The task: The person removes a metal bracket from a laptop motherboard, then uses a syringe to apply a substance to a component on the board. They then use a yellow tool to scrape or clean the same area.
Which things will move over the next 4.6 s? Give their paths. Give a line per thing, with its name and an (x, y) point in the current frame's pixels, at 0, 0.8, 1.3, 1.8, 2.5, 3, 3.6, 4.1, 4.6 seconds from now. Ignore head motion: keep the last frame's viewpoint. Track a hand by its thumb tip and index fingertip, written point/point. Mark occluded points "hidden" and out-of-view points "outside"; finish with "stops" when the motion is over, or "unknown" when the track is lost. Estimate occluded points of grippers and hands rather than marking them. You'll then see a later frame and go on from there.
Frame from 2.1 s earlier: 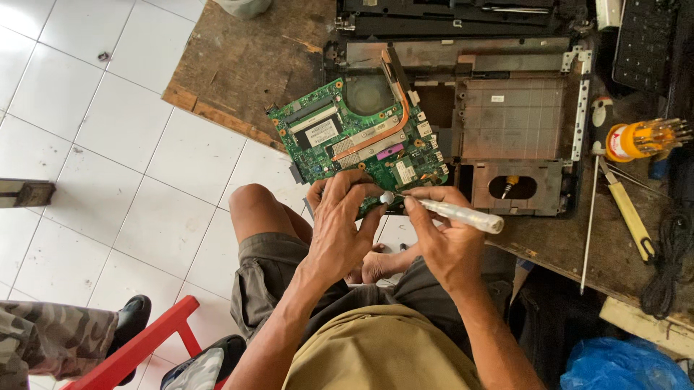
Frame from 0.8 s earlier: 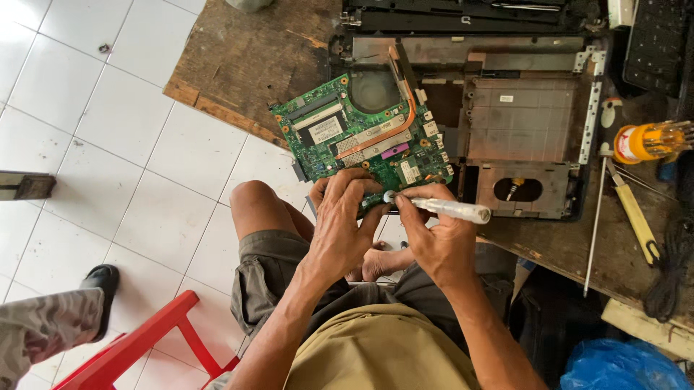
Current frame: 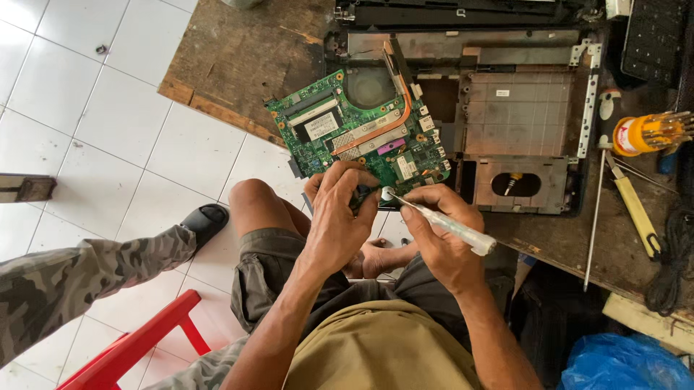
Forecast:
white pen-like pointed tool: (449, 225) (444, 221) (437, 223) (419, 240) (442, 209) (392, 254) (417, 237) (401, 220) (401, 217)
left hand: (380, 197)/(375, 187) (363, 240)/(360, 241) (372, 202)/(374, 205) (376, 204)/(379, 204) (363, 211)/(384, 206) (370, 219)/(371, 215) (371, 203)/(374, 204) (371, 206)/(374, 204) (367, 200)/(378, 205)
right hand: (405, 206)/(409, 199) (402, 208)/(401, 204) (398, 204)/(400, 198) (388, 214)/(388, 209) (397, 202)/(402, 197) (376, 221)/(376, 221) (388, 214)/(393, 193) (385, 205)/(381, 186) (382, 204)/(381, 193)

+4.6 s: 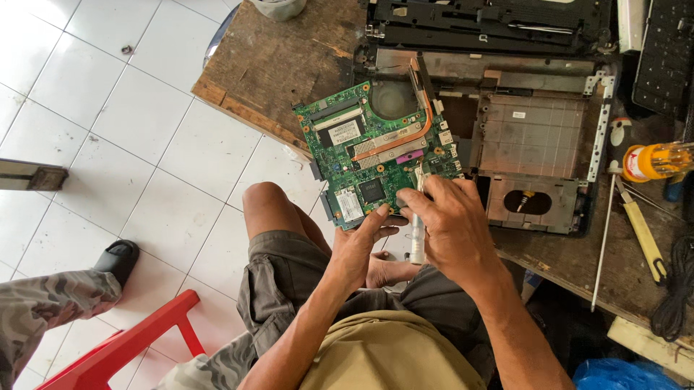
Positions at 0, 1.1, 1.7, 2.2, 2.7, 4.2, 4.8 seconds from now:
white pen-like pointed tool: (418, 225) (420, 226) (523, 256) (664, 291) (659, 252) (636, 244) (632, 247)
left hand: (385, 206)/(394, 213) (385, 212)/(394, 216) (414, 242)/(413, 234) (348, 262)/(364, 239) (279, 256)/(261, 235) (321, 272)/(311, 240) (296, 268)/(278, 238)
right hand: (400, 211)/(399, 200) (400, 210)/(400, 198) (500, 219)/(502, 197) (618, 247)/(619, 248) (620, 228)/(619, 221) (610, 226)/(608, 219) (608, 227)/(607, 218)

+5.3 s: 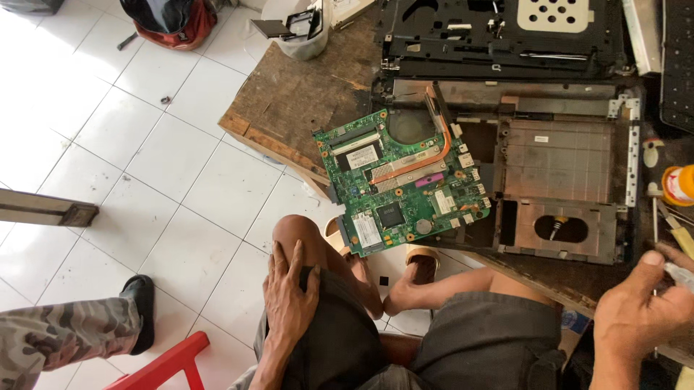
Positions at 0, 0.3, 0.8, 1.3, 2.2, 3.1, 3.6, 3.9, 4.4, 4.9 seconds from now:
white pen-like pointed tool: (680, 274) (677, 272) (676, 271) (680, 274) (681, 276) outside outside (680, 256) (666, 246) (638, 277)
yellow utility knife: (681, 235) (681, 235) (681, 235) (681, 235) (681, 235) (681, 235) (681, 235) (681, 235) (681, 235) outside
left hand: (315, 271)/(300, 241) (315, 270)/(299, 241) (316, 271)/(299, 241) (315, 271)/(299, 242) (316, 271)/(300, 242) (315, 271)/(299, 242) (316, 273)/(300, 242) (317, 277)/(300, 246) (318, 280)/(302, 250) (331, 282)/(316, 248)
right hand: (659, 259)/(654, 247) (654, 253)/(652, 241) (658, 254)/(645, 258) (660, 253)/(653, 246) (658, 255)/(654, 247) outside outside (677, 287)/outside (665, 273)/(683, 259) outside

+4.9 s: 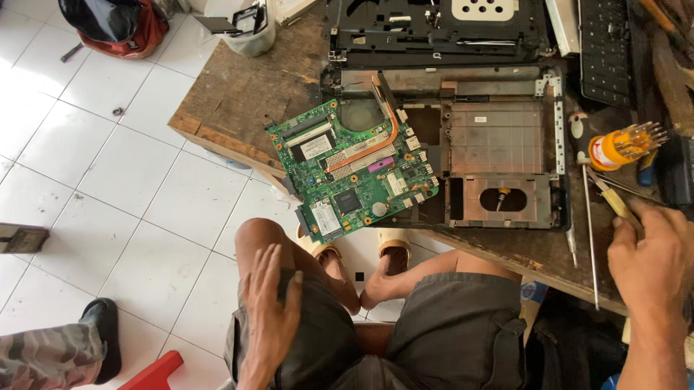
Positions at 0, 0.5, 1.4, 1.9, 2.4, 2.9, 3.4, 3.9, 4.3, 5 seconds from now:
yellow utility knife: (620, 206) (669, 268) (379, 299) (379, 300) (392, 299) (438, 292) (430, 251) (397, 278) (426, 253) (457, 257)
left hand: (297, 277)/(279, 244) (335, 286)/(331, 257) (362, 278)/(364, 293) (362, 277)/(362, 292) (347, 274)/(350, 291) (361, 261)/(364, 254) (350, 226)/(358, 229) (352, 227)/(365, 241) (345, 230)/(365, 243) (383, 217)/(383, 187)
right hand: (627, 220)/(635, 201) (692, 257)/(651, 262) (379, 300)/(382, 311) (382, 303)/(379, 307) (409, 332)/(402, 292) (403, 282)/(396, 262) (391, 231)/(392, 214) (371, 241)/(369, 229) (392, 237)/(395, 216) (418, 234)/(416, 214)

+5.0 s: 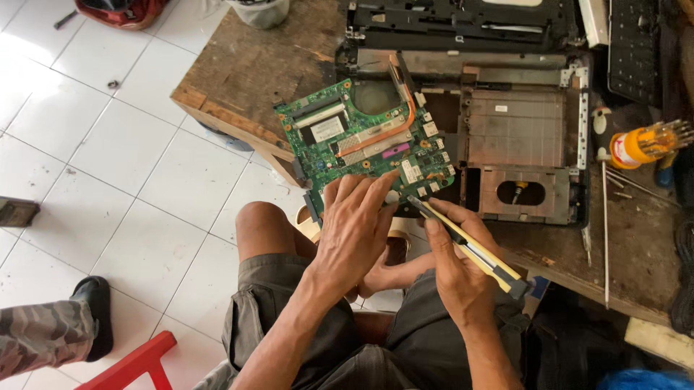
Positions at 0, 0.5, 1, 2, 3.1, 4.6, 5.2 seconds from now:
yellow utility knife: (472, 248) (460, 245) (452, 246) (456, 245) (445, 251) (443, 250) (420, 266)
left hand: (395, 204)/(397, 172) (393, 205)/(391, 177) (392, 208)/(393, 172) (393, 209)/(393, 175) (351, 217)/(333, 204) stops
right hand: (433, 223)/(429, 202) (422, 223)/(424, 202) (415, 223)/(420, 203) (417, 219)/(421, 204) (403, 223)/(407, 207) (401, 224)/(402, 207) (393, 229)/(392, 212)

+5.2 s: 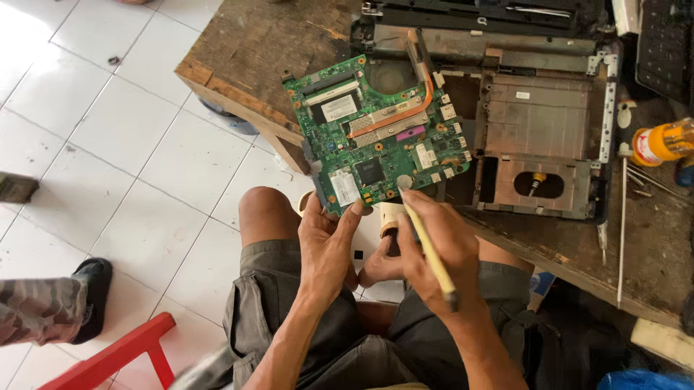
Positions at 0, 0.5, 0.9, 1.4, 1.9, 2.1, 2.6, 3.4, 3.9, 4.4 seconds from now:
green laptop motherboard: (380, 121) (381, 123) (381, 123) (381, 123) (381, 123) (381, 123) (381, 123) (381, 123) (383, 124) (349, 131)
yellow utility knife: (430, 255) (496, 279) (476, 300) (443, 306) (477, 326) (493, 331) (506, 339) (480, 306) (498, 232) (464, 200)
left hand: (355, 200)/(343, 187) (324, 239)/(294, 207) (314, 236)/(291, 193) (319, 266)/(307, 226) (366, 232)/(352, 200) (380, 266)/(359, 274) (431, 333)/(408, 317) (416, 299)/(405, 299) (357, 207)/(367, 210) (306, 202)/(310, 192)
right hand: (403, 216)/(403, 197) (461, 249)/(459, 227) (438, 269)/(438, 253) (414, 289)/(410, 269) (447, 300)/(446, 279) (459, 296)/(462, 286) (483, 300)/(484, 283) (456, 276)/(456, 257) (477, 193)/(493, 172) (443, 170)/(451, 156)

